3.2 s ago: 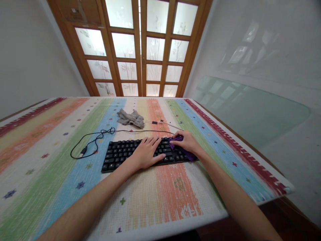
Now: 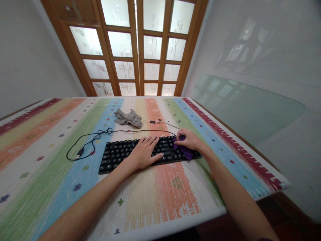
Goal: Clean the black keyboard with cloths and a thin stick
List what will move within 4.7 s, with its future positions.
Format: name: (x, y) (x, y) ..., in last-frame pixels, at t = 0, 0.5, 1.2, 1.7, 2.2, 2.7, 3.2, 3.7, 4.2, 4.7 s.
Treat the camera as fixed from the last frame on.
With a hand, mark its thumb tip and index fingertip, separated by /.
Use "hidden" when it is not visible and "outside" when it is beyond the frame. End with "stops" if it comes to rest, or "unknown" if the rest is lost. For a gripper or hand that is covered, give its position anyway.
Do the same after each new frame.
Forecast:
purple cloth: (185, 149) (186, 148) (186, 149) (189, 141) (208, 134) (186, 140) (185, 140) (190, 139) (187, 140) (194, 142)
right hand: (175, 142)/(178, 141) (177, 144)/(179, 142) (180, 142)/(180, 141) (193, 126)/(196, 125) (214, 116)/(212, 119) (181, 135)/(183, 137) (180, 139)/(182, 140) (185, 135)/(187, 136) (184, 138)/(185, 138) (188, 139)/(188, 138)

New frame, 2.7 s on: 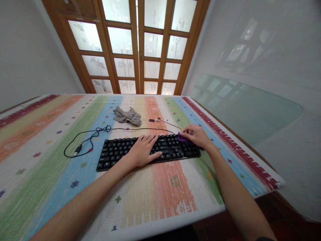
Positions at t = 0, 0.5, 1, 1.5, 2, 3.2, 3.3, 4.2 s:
purple cloth: (185, 139) (183, 139) (188, 138) (186, 139) (192, 141) (192, 139) (195, 140) (196, 144)
right hand: (180, 134)/(181, 136) (179, 138)/(180, 139) (184, 134)/(185, 135) (182, 136)/(183, 137) (187, 137)/(187, 137) (188, 133)/(189, 133) (190, 133)/(192, 133) (189, 140)/(194, 139)

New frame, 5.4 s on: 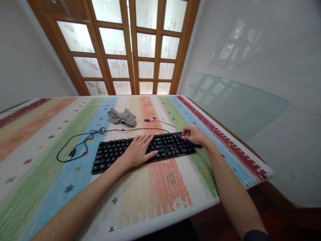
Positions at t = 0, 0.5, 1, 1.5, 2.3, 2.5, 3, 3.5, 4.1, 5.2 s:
purple cloth: (187, 139) (187, 139) (188, 142) (187, 141) (183, 140) (182, 139) (185, 140) (178, 141) (181, 141) (181, 144)
right hand: (182, 138)/(183, 138) (182, 139)/(183, 137) (184, 139)/(185, 137) (182, 136)/(183, 135) (180, 139)/(182, 138) (181, 139)/(182, 138) (181, 134)/(179, 134) (175, 139)/(179, 136) (178, 139)/(180, 137) (178, 143)/(175, 131)

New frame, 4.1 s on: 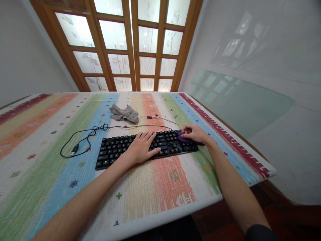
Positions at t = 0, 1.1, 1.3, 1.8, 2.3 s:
purple cloth: (184, 138) (184, 142) (184, 142) (186, 141) (190, 142)
right hand: (181, 136)/(183, 135) (181, 140)/(178, 128) (182, 140)/(178, 129) (184, 140)/(179, 130) (186, 139)/(182, 131)

